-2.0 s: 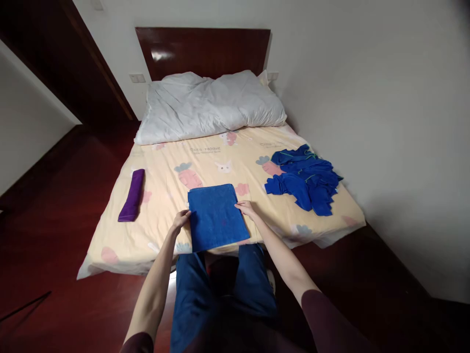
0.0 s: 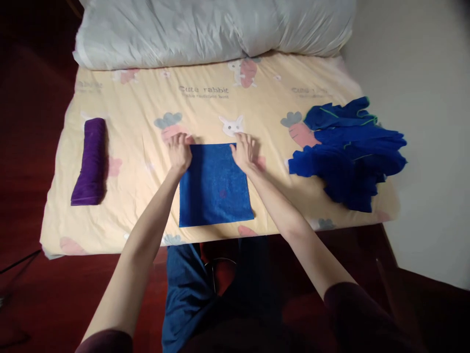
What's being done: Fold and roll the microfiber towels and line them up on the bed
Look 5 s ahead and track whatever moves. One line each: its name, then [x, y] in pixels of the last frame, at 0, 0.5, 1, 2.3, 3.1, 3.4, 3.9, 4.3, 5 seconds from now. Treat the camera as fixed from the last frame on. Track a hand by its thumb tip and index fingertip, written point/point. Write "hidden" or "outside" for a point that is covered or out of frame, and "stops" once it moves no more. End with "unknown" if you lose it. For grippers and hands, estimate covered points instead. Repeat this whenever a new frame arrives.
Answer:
left hand: [192, 144]/[189, 137] [209, 169]/[204, 154] [198, 232]/[201, 214] [205, 217]/[203, 200] [189, 239]/[181, 223] [179, 234]/[175, 224] [183, 233]/[177, 221] [181, 239]/[179, 219] [185, 231]/[185, 223]
right hand: [228, 147]/[230, 138] [221, 166]/[220, 151] [241, 220]/[234, 208] [206, 215]/[205, 199] [237, 224]/[242, 208] [248, 221]/[251, 207] [251, 226]/[251, 214] [253, 232]/[245, 219] [252, 223]/[245, 215]

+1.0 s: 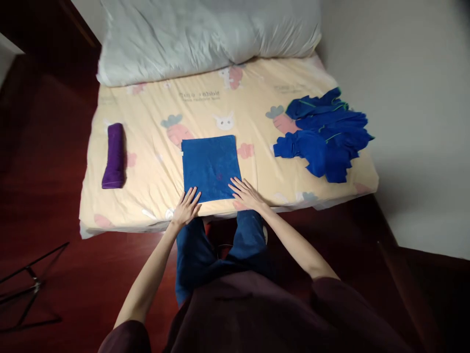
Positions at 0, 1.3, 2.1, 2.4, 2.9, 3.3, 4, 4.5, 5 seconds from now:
left hand: [200, 205]/[202, 192] [205, 194]/[203, 181] [193, 212]/[186, 200] [185, 207]/[182, 201] [188, 207]/[183, 200] [186, 213]/[184, 198] [190, 206]/[189, 201] [186, 211]/[190, 206] [190, 207]/[195, 203]
right hand: [234, 194]/[228, 185] [205, 192]/[204, 180] [231, 199]/[235, 186] [240, 196]/[243, 185] [243, 201]/[244, 191] [245, 204]/[238, 195] [244, 198]/[238, 192] stops

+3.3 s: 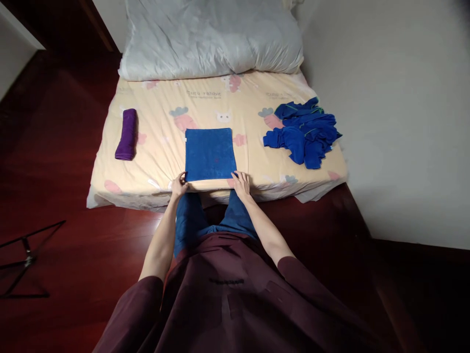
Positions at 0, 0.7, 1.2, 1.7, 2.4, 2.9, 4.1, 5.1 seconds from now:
left hand: [186, 184]/[185, 172] [189, 178]/[189, 176] [186, 181]/[190, 178] [189, 178]/[194, 176] [187, 174]/[188, 174] [185, 176]/[186, 177] [186, 175]/[185, 178] [179, 178]/[179, 174]
right hand: [236, 180]/[231, 173] [236, 176]/[231, 171] [238, 177]/[232, 173] [236, 177]/[230, 172] [234, 171]/[234, 170] [234, 172]/[237, 176] [234, 171]/[234, 173] [241, 171]/[240, 168]

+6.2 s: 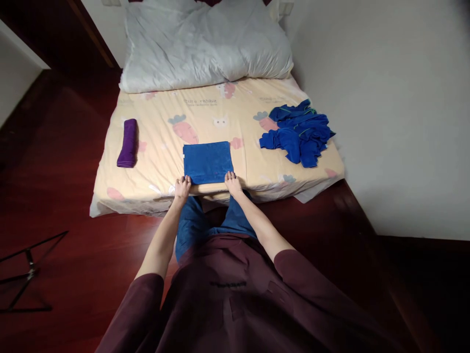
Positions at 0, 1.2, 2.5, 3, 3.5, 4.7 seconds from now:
blue microfiber towel: [208, 163] [208, 168] [208, 169] [208, 168] [208, 168] [209, 174]
left hand: [188, 183]/[193, 176] [185, 183]/[184, 187] [188, 186]/[189, 181] [191, 187]/[194, 177] [192, 183]/[196, 178] [186, 184]/[184, 188]
right hand: [229, 181]/[223, 174] [234, 178]/[235, 182] [232, 178]/[229, 173] [228, 182]/[224, 174] [227, 179]/[224, 176] [234, 179]/[235, 182]

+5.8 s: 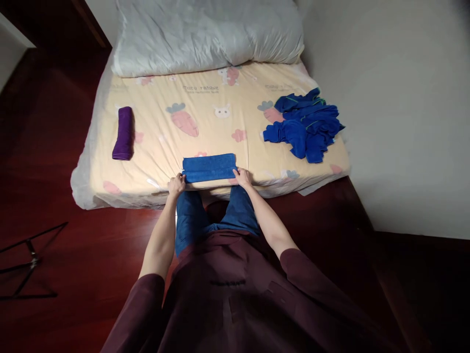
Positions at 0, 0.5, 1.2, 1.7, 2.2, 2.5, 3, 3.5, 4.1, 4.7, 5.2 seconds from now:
left hand: [184, 175]/[183, 177] [177, 179]/[174, 174] [191, 183]/[193, 171] [188, 183]/[194, 174] [183, 181]/[187, 174] [185, 175]/[185, 175] [184, 172]/[184, 174] [202, 183]/[202, 172] [190, 190]/[183, 177] [202, 188]/[204, 185] [195, 174]/[196, 174]
right hand: [234, 170]/[235, 174] [250, 169]/[249, 169] [227, 177]/[224, 167] [231, 179]/[224, 170] [237, 176]/[231, 169] [233, 169]/[235, 171] [233, 163]/[235, 170] [219, 173]/[219, 163] [236, 177]/[239, 166] [227, 200]/[223, 200] [227, 202]/[223, 202]

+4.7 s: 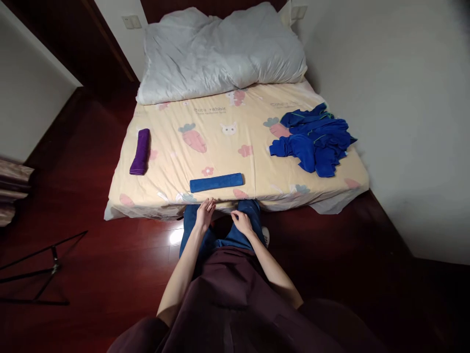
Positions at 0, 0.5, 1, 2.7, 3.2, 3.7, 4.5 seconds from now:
blue microfiber towel: [217, 182] [216, 183] [215, 180] [134, 169] [131, 169] [133, 168] [149, 162]
left hand: [208, 202]/[210, 200] [202, 188]/[203, 188] [201, 172]/[198, 169] [123, 160]/[126, 153] [128, 157]/[128, 152] [127, 158]/[115, 144] [162, 182]/[166, 180]
right hand: [233, 215]/[229, 214] [233, 217]/[230, 216] [236, 212]/[234, 206] [133, 181]/[139, 176] unknown

